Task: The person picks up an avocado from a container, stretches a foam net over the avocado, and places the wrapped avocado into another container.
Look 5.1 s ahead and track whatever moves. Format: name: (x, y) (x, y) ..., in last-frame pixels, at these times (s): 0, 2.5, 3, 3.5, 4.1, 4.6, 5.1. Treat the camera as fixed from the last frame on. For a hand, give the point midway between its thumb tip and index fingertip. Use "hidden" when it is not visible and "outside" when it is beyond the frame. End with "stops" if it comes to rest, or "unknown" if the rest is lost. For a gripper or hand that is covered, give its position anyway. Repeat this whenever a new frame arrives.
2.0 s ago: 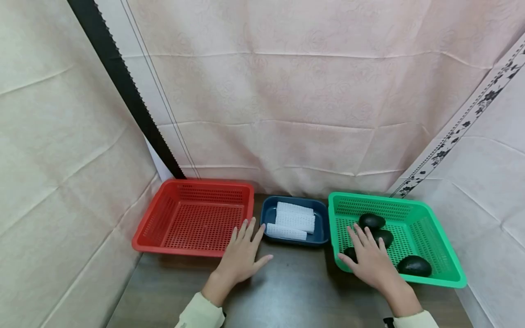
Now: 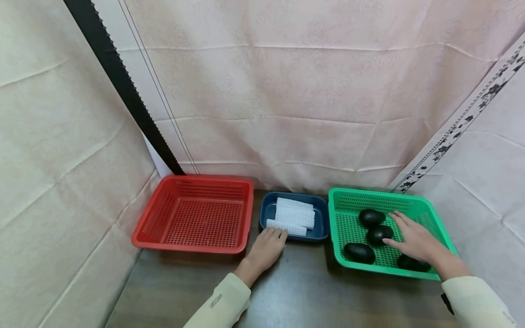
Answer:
dark avocado: (413, 263) (411, 261) (412, 257) (408, 250) (396, 239) (376, 236) (354, 236)
right hand: (383, 227) (402, 262) (402, 256) (398, 249) (387, 241) (367, 238) (344, 238)

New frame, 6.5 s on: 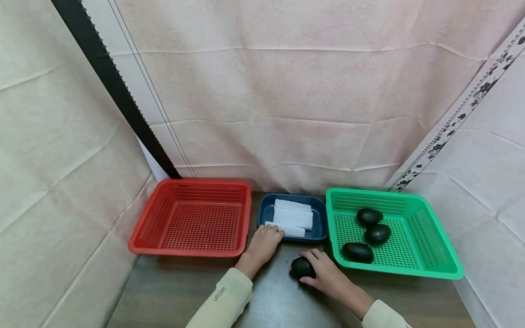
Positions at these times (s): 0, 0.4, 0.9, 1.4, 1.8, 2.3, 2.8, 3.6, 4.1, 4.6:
right hand: (298, 267) (300, 267) (300, 268) (300, 269) (300, 271) (299, 274) (298, 274) (294, 241) (299, 226) (300, 223)

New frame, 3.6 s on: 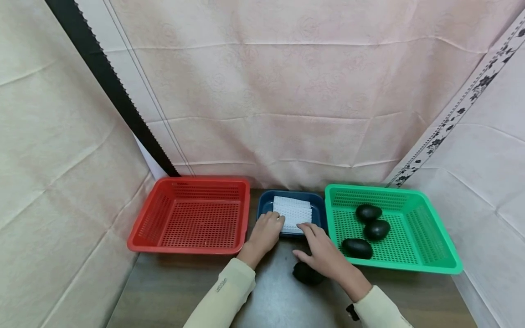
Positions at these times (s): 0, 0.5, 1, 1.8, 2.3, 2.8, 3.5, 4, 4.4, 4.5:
white foam net sleeve: (290, 228) (290, 228) (289, 227) (290, 222) (291, 216) (291, 215) (294, 215) (296, 217) stops
left hand: (279, 223) (276, 225) (276, 223) (276, 220) (276, 216) (277, 211) (281, 212) (283, 213) (287, 215) (289, 214)
right hand: (293, 238) (298, 223) (299, 220) (299, 218) (305, 214) (307, 214) (306, 212) (305, 218) stops

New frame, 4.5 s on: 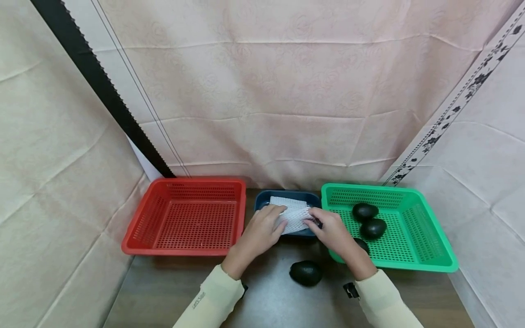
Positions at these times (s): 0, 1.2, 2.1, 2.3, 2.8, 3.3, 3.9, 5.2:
white foam net sleeve: (294, 220) (295, 223) (297, 228) (299, 226) (297, 229) (294, 230) (294, 227) (284, 225)
left hand: (286, 215) (290, 208) (293, 215) (297, 219) (293, 219) (285, 215) (292, 220) (281, 224)
right hand: (303, 221) (305, 227) (301, 226) (301, 222) (303, 222) (305, 228) (304, 227) (302, 233)

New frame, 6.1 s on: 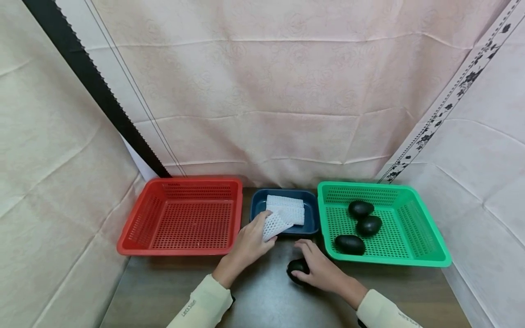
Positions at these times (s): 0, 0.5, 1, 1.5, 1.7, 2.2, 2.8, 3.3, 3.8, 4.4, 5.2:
dark avocado: (300, 271) (302, 271) (302, 271) (301, 263) (303, 257) (310, 237) (314, 220) (310, 221) (304, 226) (305, 228) (303, 235)
white foam net sleeve: (276, 226) (274, 226) (274, 225) (273, 225) (273, 224) (273, 223) (279, 222) (283, 224) (286, 227) (290, 230) (295, 235)
left hand: (272, 224) (271, 225) (271, 225) (271, 224) (271, 223) (271, 222) (275, 223) (279, 224) (283, 226) (288, 227) (295, 233)
right hand: (291, 259) (297, 268) (299, 270) (296, 263) (296, 255) (306, 237) (314, 220) (309, 221) (298, 227) (300, 229) (300, 233)

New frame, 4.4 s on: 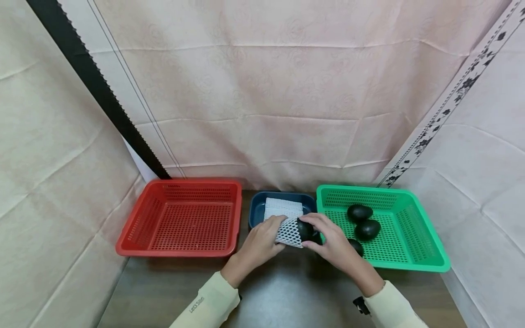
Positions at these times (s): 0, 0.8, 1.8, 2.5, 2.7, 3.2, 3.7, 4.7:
dark avocado: (303, 231) (301, 237) (306, 229) (304, 231) (302, 232) (298, 236) (291, 238) (240, 205)
white foam net sleeve: (288, 232) (293, 237) (297, 229) (296, 231) (296, 232) (295, 236) (291, 238) (242, 203)
left hand: (286, 230) (293, 235) (279, 226) (285, 229) (286, 230) (289, 234) (288, 238) (239, 204)
right hand: (298, 232) (298, 235) (315, 228) (308, 228) (303, 231) (300, 235) (294, 235) (284, 237)

